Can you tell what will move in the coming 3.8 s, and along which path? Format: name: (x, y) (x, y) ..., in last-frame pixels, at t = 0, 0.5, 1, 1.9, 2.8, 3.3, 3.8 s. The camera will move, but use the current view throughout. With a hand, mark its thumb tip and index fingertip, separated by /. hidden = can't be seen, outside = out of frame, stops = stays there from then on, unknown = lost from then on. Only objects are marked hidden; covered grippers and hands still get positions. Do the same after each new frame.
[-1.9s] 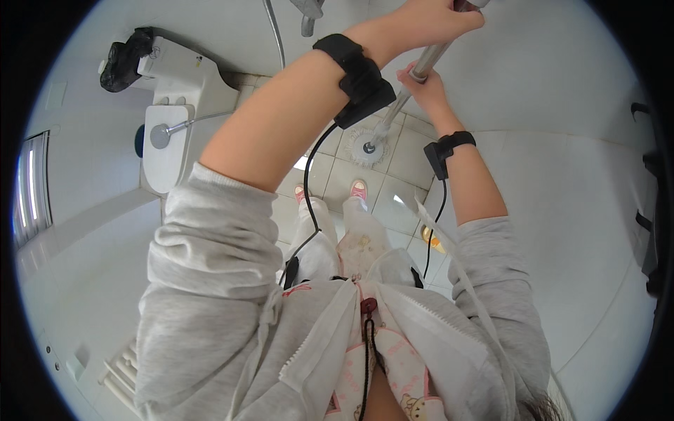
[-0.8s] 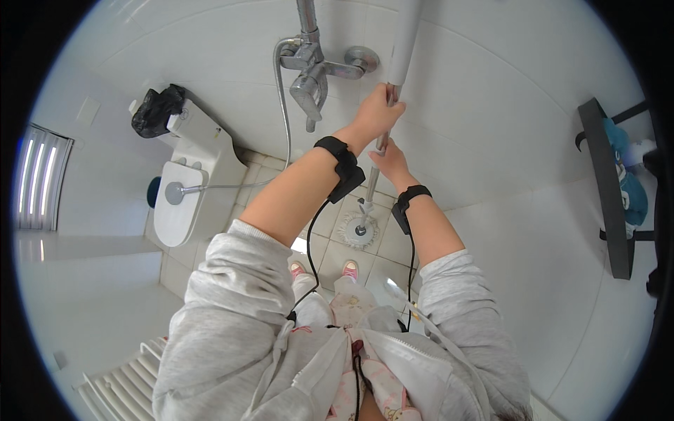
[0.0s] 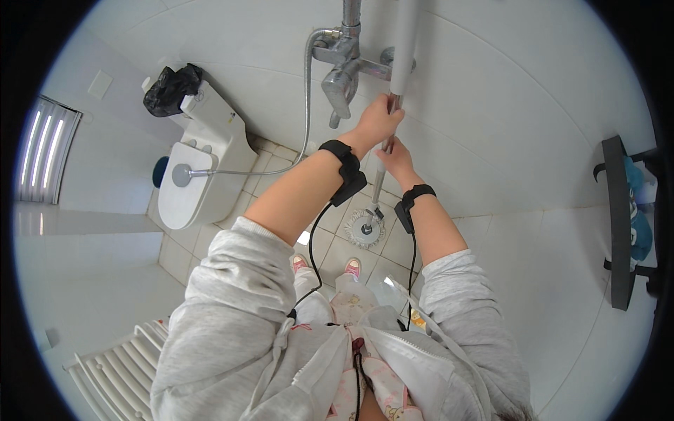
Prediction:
spin mop with metal handle: (388, 142) (392, 148) (389, 157) (404, 156) (408, 160) (413, 167) (416, 149)
left hand: (404, 111)/(392, 104) (407, 110)/(395, 100) (411, 118)/(398, 108) (447, 99)/(431, 88) (450, 122)/(431, 128) (453, 110)/(430, 118) (445, 94)/(424, 103)
right hand: (376, 152)/(387, 147) (383, 144)/(393, 137) (380, 144)/(390, 141) (404, 122)/(409, 125) (383, 188)/(389, 176) (388, 219)/(392, 211) (380, 219)/(380, 223)

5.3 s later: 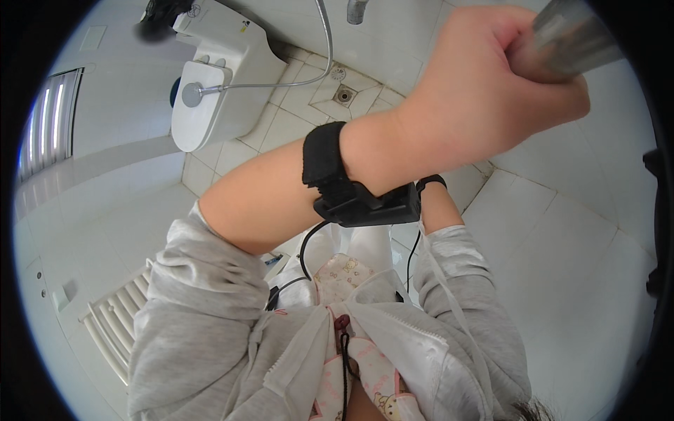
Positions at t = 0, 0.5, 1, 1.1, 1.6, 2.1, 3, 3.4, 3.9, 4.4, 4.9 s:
spin mop with metal handle: (490, 105) (482, 91) (478, 86) (468, 84) (474, 120) (489, 143) (493, 108) (487, 104) (477, 85) (487, 109) (505, 136)
left hand: (583, 91)/(558, 83) (570, 60)/(528, 57) (558, 49)/(519, 50) (549, 41)/(513, 42) (597, 98)/(564, 106) (601, 135)/(572, 115) (489, 126)/(488, 67) (445, 116)/(447, 66) (433, 116)/(431, 64) (440, 103)/(439, 57) (486, 162)/(494, 110)
right hand: (416, 144)/(435, 152) (429, 164)/(425, 135) (412, 156)/(414, 140) (415, 158)/(415, 140) (433, 133)/(447, 109) (487, 117)/(497, 117) (489, 93)/(505, 88) (484, 91)/(506, 84) (470, 70)/(490, 63) (491, 72)/(505, 84) (545, 80)/(544, 97)

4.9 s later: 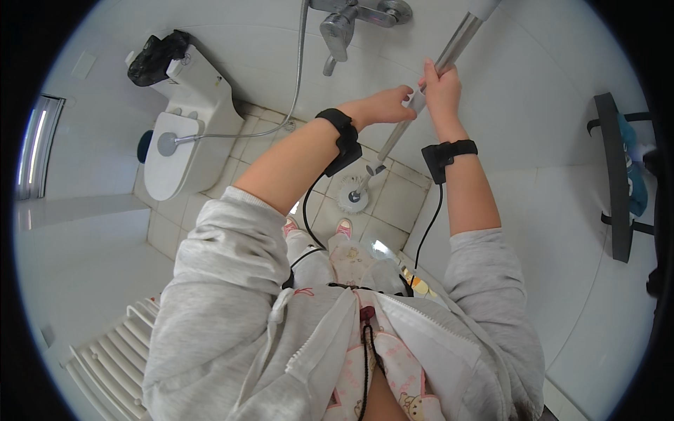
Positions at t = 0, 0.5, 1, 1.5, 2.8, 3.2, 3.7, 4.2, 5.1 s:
spin mop with metal handle: (418, 100) (426, 107) (417, 103) (434, 115) (429, 120) (426, 117) (433, 118) (428, 117) (426, 118)
left hand: (413, 117)/(409, 93) (408, 117)/(402, 94) (415, 116)/(407, 87) (422, 122)/(417, 92) (396, 114)/(388, 85) (392, 117)/(379, 88) unknown
right hand: (427, 60)/(431, 71) (421, 87)/(433, 94) (413, 86)/(435, 82) (443, 85)/(446, 94) (431, 96)/(477, 88) (439, 88)/(451, 87) (441, 90)/(471, 88) (435, 82)/(472, 80) (339, 139)/(333, 104)

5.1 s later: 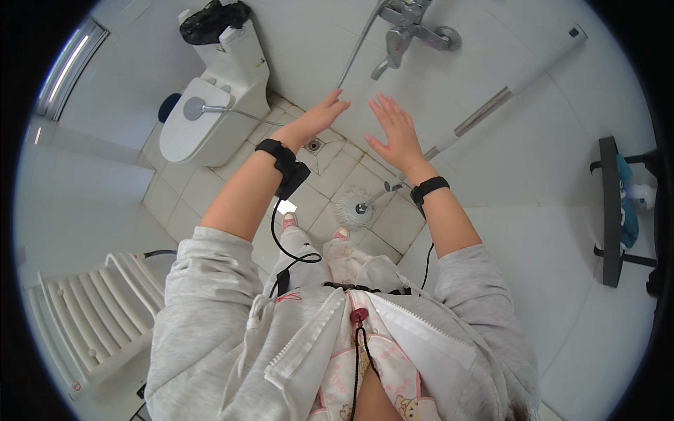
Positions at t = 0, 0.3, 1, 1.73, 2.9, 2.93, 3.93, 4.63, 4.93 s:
chrome handheld shower head: (200, 108) (200, 108) (200, 108) (200, 108) (210, 113) (210, 113) (193, 109) (175, 98) (178, 97)
left hand: (351, 102)/(338, 91) (298, 95)/(286, 93) (204, 103)/(201, 111) (187, 135)/(187, 145) unknown
right hand: (368, 136)/(372, 102) (341, 133)/(346, 102) (265, 102)/(274, 89) (235, 117)/(242, 107) (239, 120)/(239, 113) (239, 120)/(239, 113) (229, 122)/(230, 113) (211, 133)/(218, 120) (212, 144)/(220, 130)

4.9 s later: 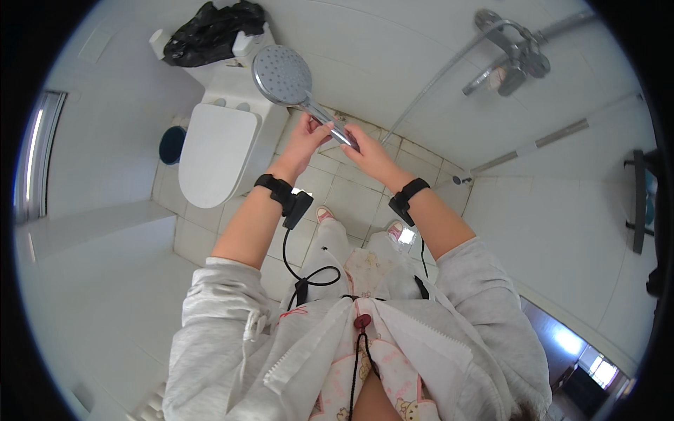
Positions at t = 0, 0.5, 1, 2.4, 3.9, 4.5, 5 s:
chrome handheld shower head: (295, 87) (352, 86) (374, 94) (421, 123) (426, 148) (433, 154) (410, 168)
left hand: (330, 125)/(325, 115) (365, 130)/(361, 113) (366, 137)/(364, 117) (401, 162)/(398, 148) (368, 8)/(355, 4) (399, 1)/(402, 4) (403, 10)/(402, 14)
right hand: (342, 151)/(344, 133) (361, 154)/(364, 140) (446, 132)/(444, 126) (389, 167)/(395, 158) (428, 184)/(432, 181) (432, 193)/(436, 188) (430, 195)/(428, 190)

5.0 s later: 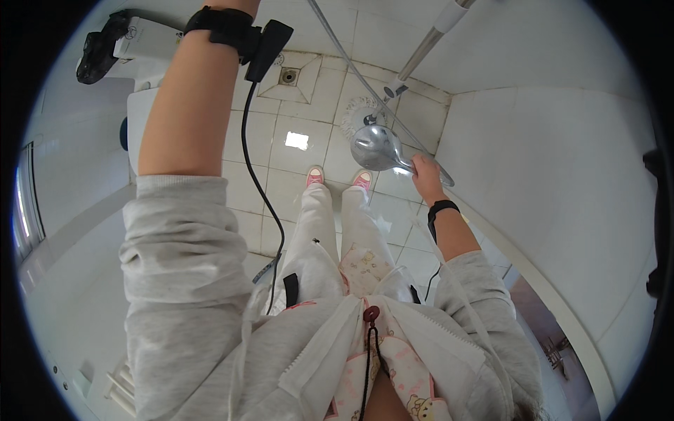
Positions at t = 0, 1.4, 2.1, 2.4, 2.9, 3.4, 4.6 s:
chrome handheld shower head: (382, 152) (361, 151) (358, 149) (358, 147) (359, 147) (356, 143) (352, 136)
left hand: outside outside outside outside outside (264, 81)/(266, 79) (377, 161)/(381, 150)
right hand: (417, 171)/(414, 166) (397, 158)/(392, 155) (397, 157)/(390, 153) (397, 155)/(389, 151) (395, 155)/(390, 152) (392, 153)/(386, 149) (384, 157)/(380, 149)

